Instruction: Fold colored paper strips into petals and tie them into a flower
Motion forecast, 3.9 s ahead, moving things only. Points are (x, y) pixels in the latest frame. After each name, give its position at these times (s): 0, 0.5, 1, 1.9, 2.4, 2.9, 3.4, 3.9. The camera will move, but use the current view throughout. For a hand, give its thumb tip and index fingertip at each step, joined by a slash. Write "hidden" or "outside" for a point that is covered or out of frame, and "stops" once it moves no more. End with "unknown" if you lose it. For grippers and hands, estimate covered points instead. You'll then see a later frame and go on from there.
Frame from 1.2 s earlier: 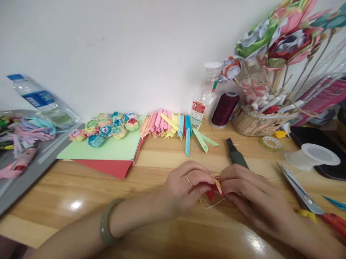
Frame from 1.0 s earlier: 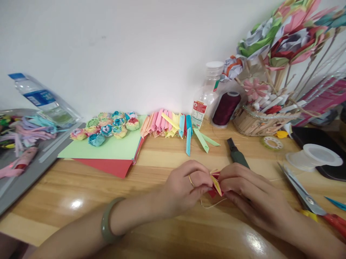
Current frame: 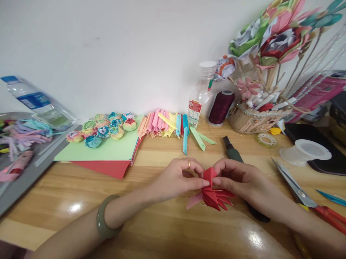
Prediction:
red and pink folded paper petal bundle: (212, 191) (210, 190) (209, 190) (208, 186) (204, 173) (205, 181) (204, 179) (208, 174)
left hand: (210, 184)/(205, 181) (208, 181)/(205, 179) (207, 183)/(202, 178) (204, 169)/(206, 157) (202, 169)/(199, 169) (202, 173)/(207, 173) (197, 169)/(199, 171) (200, 177)/(206, 181)
right hand: (211, 179)/(212, 182) (209, 180)/(211, 180) (207, 183)/(210, 184) (222, 182)/(217, 187) (210, 183)/(210, 174) (209, 181)/(206, 179) (203, 184)/(210, 188) (207, 187)/(203, 175)

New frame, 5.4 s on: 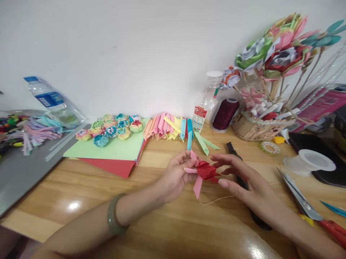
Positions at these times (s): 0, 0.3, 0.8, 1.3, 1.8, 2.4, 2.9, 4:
red and pink folded paper petal bundle: (204, 171) (206, 172) (205, 175) (208, 178) (213, 173) (214, 169) (213, 170) (210, 165)
left hand: (198, 156)/(195, 159) (198, 158)/(197, 161) (209, 171)/(196, 170) (207, 168)/(201, 167) (195, 159)/(197, 150) (205, 166)/(206, 165) (206, 170)/(205, 164) (205, 168)/(205, 151)
right hand: (216, 178)/(212, 158) (213, 181)/(209, 172) (212, 181)/(211, 187) (214, 176)/(212, 184) (221, 165)/(220, 177) (226, 164)/(226, 184) (222, 163)/(217, 176) (219, 167)/(213, 178)

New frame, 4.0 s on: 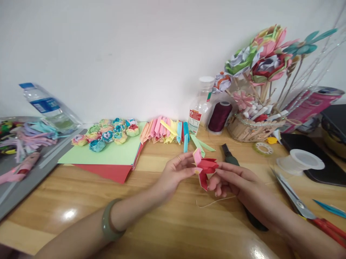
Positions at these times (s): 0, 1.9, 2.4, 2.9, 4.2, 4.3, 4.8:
red and pink folded paper petal bundle: (205, 168) (188, 163) (201, 169) (217, 185) (210, 179) (210, 180) (212, 185)
left hand: (200, 171)/(200, 154) (200, 168)/(195, 166) (201, 173)/(212, 169) (220, 196)/(217, 171) (203, 188)/(206, 176) (202, 189)/(206, 176) (212, 192)/(205, 175)

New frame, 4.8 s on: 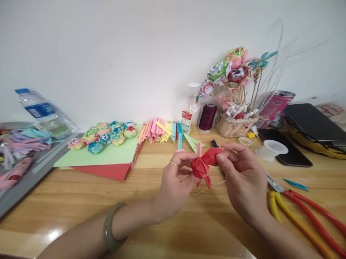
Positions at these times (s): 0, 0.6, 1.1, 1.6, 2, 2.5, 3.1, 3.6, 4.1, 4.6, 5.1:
red and pink folded paper petal bundle: (202, 165) (201, 162) (206, 167) (206, 169) (206, 172) (209, 177) (208, 173) (210, 170) (199, 157) (207, 164) (211, 174)
left hand: (202, 172)/(196, 159) (201, 162)/(199, 157) (206, 170)/(203, 151) (201, 173)/(195, 144) (204, 177)/(193, 142) (210, 185)/(192, 140) (204, 173)/(198, 143) (203, 169)/(201, 162) (195, 159)/(188, 154) (199, 165)/(192, 159) (199, 171)/(193, 165)
right hand: (217, 155)/(220, 148) (217, 160)/(217, 153) (217, 176)/(216, 169) (219, 165)/(212, 162) (217, 158)/(211, 161) (219, 161)/(220, 158) (227, 171)/(216, 165) (230, 171)/(227, 173) (210, 166)/(211, 152) (217, 151)/(209, 149) (220, 158)/(213, 151)

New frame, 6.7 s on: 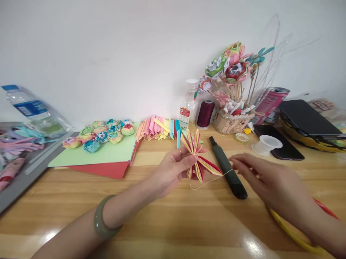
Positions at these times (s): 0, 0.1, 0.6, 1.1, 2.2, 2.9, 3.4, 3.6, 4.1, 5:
red and pink folded paper petal bundle: (196, 156) (196, 156) (197, 155) (193, 150) (207, 165) (184, 142) (182, 140) (182, 140) (184, 137) (194, 145)
dark green utility knife: (228, 168) (228, 168) (227, 168) (251, 142) (228, 167) (222, 161) (215, 166) (215, 166) (217, 162) (221, 150)
piece of pale yellow string: (215, 178) (215, 178) (215, 178) hidden (221, 172) hidden hidden hidden hidden hidden
left hand: (199, 155)/(203, 154) (197, 152)/(204, 158) (200, 160)/(209, 161) (193, 151)/(205, 158) (209, 180)/(206, 177) (190, 149)/(188, 145) (187, 147)/(187, 145) (186, 147)/(186, 145) (189, 145)/(189, 144) (197, 155)/(197, 152)
right hand: (233, 166)/(229, 167) (243, 174)/(236, 172) (227, 162)/(234, 157) (238, 149)/(240, 147) (209, 158)/(209, 161) (210, 157)/(215, 172) (203, 165)/(213, 180) (202, 166)/(212, 181) (202, 165)/(214, 179) (210, 152)/(212, 148)

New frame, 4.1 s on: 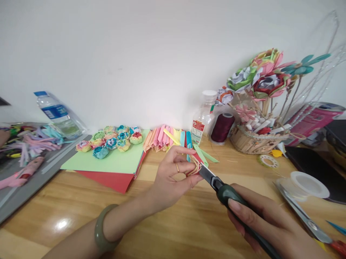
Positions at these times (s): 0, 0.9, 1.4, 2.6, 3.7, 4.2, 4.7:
red and pink folded paper petal bundle: (195, 165) (207, 173) (212, 181) (221, 201) (212, 219) stops
dark green utility knife: (240, 209) (244, 186) (234, 173) stops
pink folded paper petal: hidden hidden hidden hidden (212, 191) (212, 189) (203, 181)
red folded paper petal: hidden hidden hidden hidden (220, 194) (223, 187) (218, 194)
left hand: (201, 175)/(200, 174) (210, 186)/(210, 180) (208, 191)/(210, 173) (235, 228)/(232, 225) (220, 199)/(220, 210) (219, 195)/(218, 207) (211, 184)/(212, 185)
right hand: (217, 206)/(233, 227) (227, 185)/(230, 177) (246, 173)/(243, 177) (216, 190)/(221, 203) (220, 191)/(212, 185) (222, 183)/(220, 183) (219, 186)/(213, 178)

